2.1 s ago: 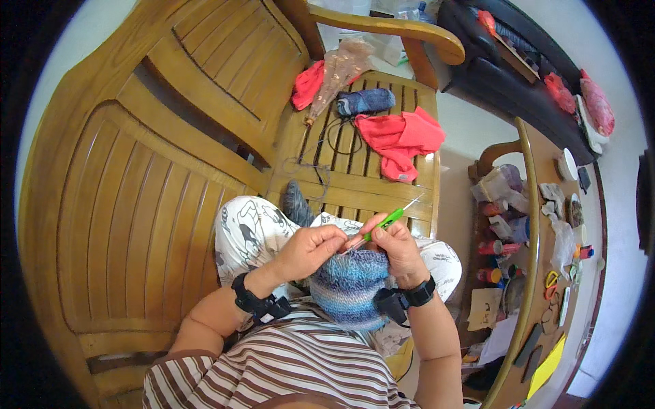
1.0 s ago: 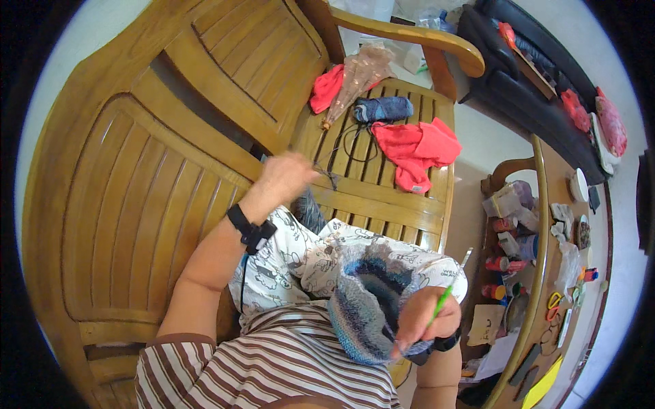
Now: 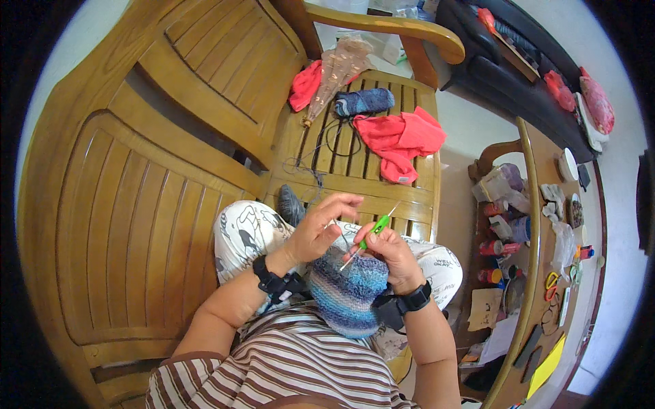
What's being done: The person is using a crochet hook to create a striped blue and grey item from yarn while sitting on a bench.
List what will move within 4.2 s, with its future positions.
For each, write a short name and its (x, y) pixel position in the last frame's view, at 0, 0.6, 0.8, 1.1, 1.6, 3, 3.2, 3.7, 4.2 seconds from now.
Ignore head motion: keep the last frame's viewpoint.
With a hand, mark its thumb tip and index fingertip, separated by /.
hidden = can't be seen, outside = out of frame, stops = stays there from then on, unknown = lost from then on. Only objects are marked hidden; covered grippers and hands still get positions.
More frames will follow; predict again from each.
green-handled crochet hook: (377, 228) (375, 229) (386, 227) (391, 234) (389, 232) (395, 227) (400, 229) stops
left hand: (335, 224)/(352, 213) (347, 283)/(343, 200) (342, 271)/(333, 201) (347, 262)/(342, 208) (342, 256)/(351, 215) (350, 259)/(355, 218) (349, 260)/(356, 219) unknown
right hand: (373, 234)/(361, 239) (379, 229)/(363, 234) (373, 231)/(361, 231) (375, 237)/(366, 232) (378, 232)/(368, 231) (385, 229)/(376, 232) (386, 233)/(379, 237) stops

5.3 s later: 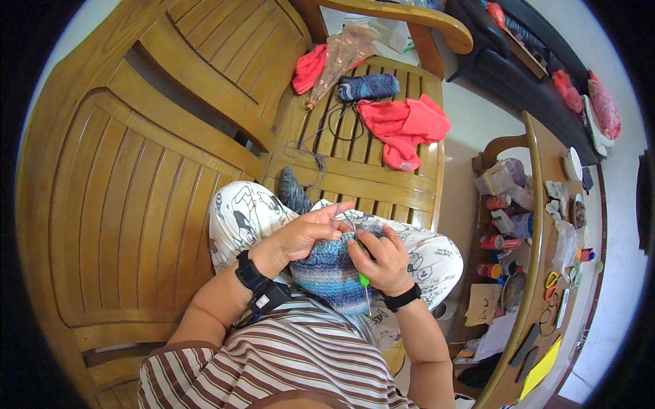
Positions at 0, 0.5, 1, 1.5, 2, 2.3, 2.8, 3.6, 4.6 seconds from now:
green-handled crochet hook: (362, 273) (389, 255) (386, 254) (388, 274) (401, 230) (366, 261) (417, 252) (377, 264) (409, 242)
left hand: (340, 235)/(353, 206) (343, 233)/(352, 201) (345, 236)/(345, 198) (346, 240)/(355, 206) (351, 243)/(359, 196) (351, 236)/(341, 188) (353, 250)/(366, 209) (360, 237)/(351, 195) (354, 249)/(369, 212)
right hand: (358, 254)/(352, 245) (364, 244)/(367, 235) (366, 245)/(367, 239) (365, 258)/(364, 251) (392, 229)/(380, 228) (363, 248)/(357, 234) (396, 251)/(391, 245) (366, 241)/(364, 232) (396, 242)/(389, 239)

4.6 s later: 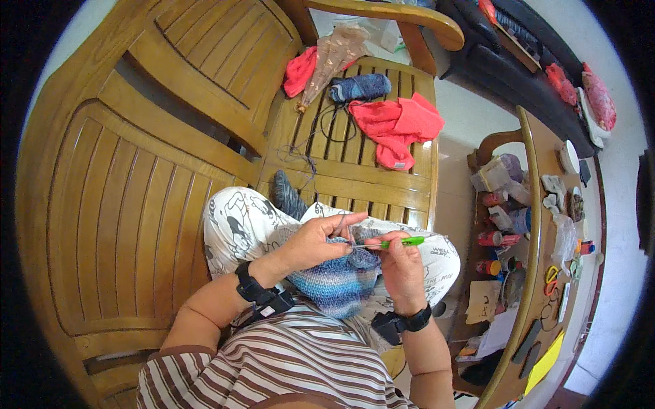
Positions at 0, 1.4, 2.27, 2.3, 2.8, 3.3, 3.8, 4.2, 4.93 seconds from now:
green-handled crochet hook: (403, 242) (407, 238) (407, 233) (404, 233) (400, 239) (364, 265) (416, 252) (402, 242) (407, 270)
left hand: (349, 251)/(363, 214) (339, 249)/(350, 209) (335, 254)/(351, 235) (336, 255)/(350, 238) (325, 220)/(327, 235) (350, 237)/(349, 198) (341, 246)/(364, 217) (347, 244)/(353, 198) (352, 246)/(360, 212)
right hand: (391, 243)/(383, 240) (383, 241)/(376, 238) (387, 242)/(379, 240) (388, 239)/(378, 239) (378, 240)/(370, 236) (360, 249)/(355, 238) (395, 251)/(390, 245) (381, 237)/(378, 229) (380, 258)/(382, 251)

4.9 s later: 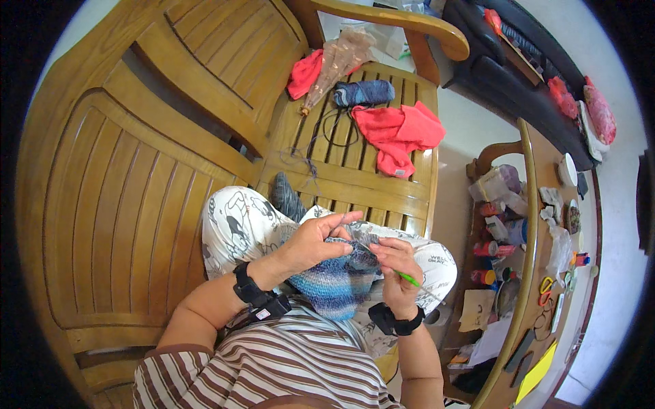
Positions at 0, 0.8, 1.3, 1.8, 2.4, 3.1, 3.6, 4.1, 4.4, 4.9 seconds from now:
green-handled crochet hook: (404, 276) (387, 269) (402, 240) (410, 232) (414, 236) (365, 286) (411, 246) (398, 254) (374, 275) (419, 258)
left hand: (350, 251)/(359, 217) (332, 221)/(349, 231) (352, 251)/(358, 204) (349, 261)/(360, 211) (348, 254)/(358, 210) (348, 250)/(355, 217) (343, 254)/(360, 216) (348, 247)/(348, 205) (354, 244)/(348, 205) (349, 256)/(369, 222)
right hand: (378, 264)/(380, 256) (367, 247)/(368, 239) (389, 240)/(380, 237) (397, 234)/(386, 237) (396, 240)/(387, 239) (353, 265)/(352, 256) (396, 247)/(387, 245) (377, 243)/(375, 237) (358, 251)/(360, 241) (399, 259)/(392, 255)

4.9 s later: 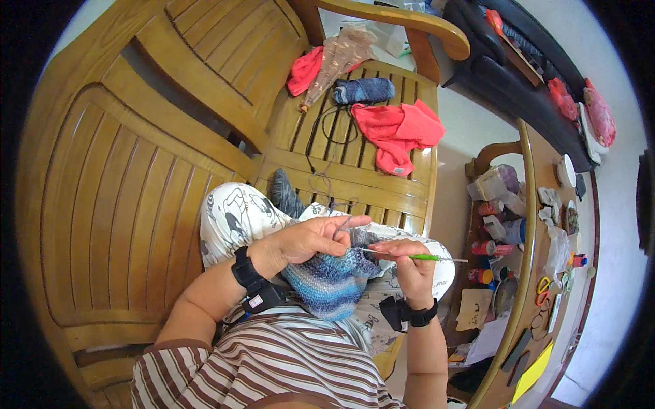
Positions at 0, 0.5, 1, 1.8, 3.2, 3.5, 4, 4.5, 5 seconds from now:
green-handled crochet hook: (419, 257) (408, 240) (411, 240) (381, 260) (402, 247) (387, 266) (387, 249) (392, 239) (392, 239)
left hand: (348, 253)/(368, 220) (354, 247)/(362, 209) (349, 249)/(366, 211) (355, 230)/(344, 194) (361, 245)/(353, 195) (358, 242)/(338, 186) (342, 206)/(355, 184) (304, 178)/(315, 163) (338, 199)/(366, 187)
right hand: (398, 257)/(391, 254) (403, 238)/(391, 234) (400, 240)/(390, 236) (363, 238)/(365, 230) (390, 243)/(383, 235) (372, 250)/(370, 238) (367, 244)/(361, 236) (374, 237)/(367, 232) (377, 237)/(370, 231)

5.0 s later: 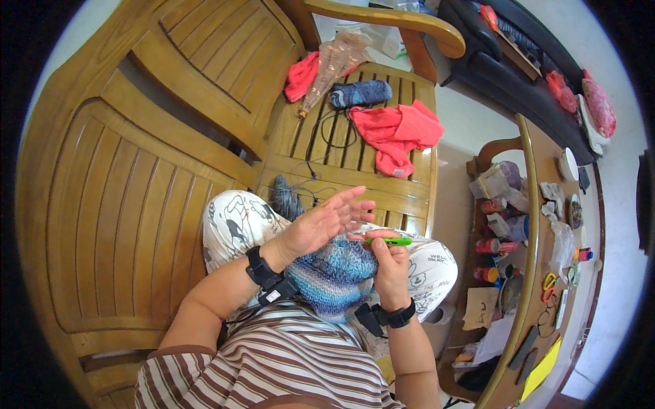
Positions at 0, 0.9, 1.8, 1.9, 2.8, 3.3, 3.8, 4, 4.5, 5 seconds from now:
green-handled crochet hook: (391, 241) (397, 260) (372, 272) (371, 275) (410, 234) (372, 287) (413, 245) (397, 235) (362, 272) (417, 260)
left hand: (335, 203)/(363, 190) (351, 246)/(343, 197) (349, 243)/(332, 184) (353, 245)/(339, 194) (348, 262)/(351, 206) (347, 254)/(348, 213) (344, 262)/(358, 214) (349, 258)/(360, 209) (352, 245)/(344, 198) (347, 252)/(364, 215)
right hand: (376, 240)/(369, 234) (375, 252)/(372, 244) (367, 251)/(365, 241) (365, 249)/(361, 241) (388, 240)/(382, 240) (358, 268)/(357, 259) (394, 247)/(387, 245) (391, 237)/(379, 236) (358, 251)/(354, 239) (392, 258)/(387, 255)

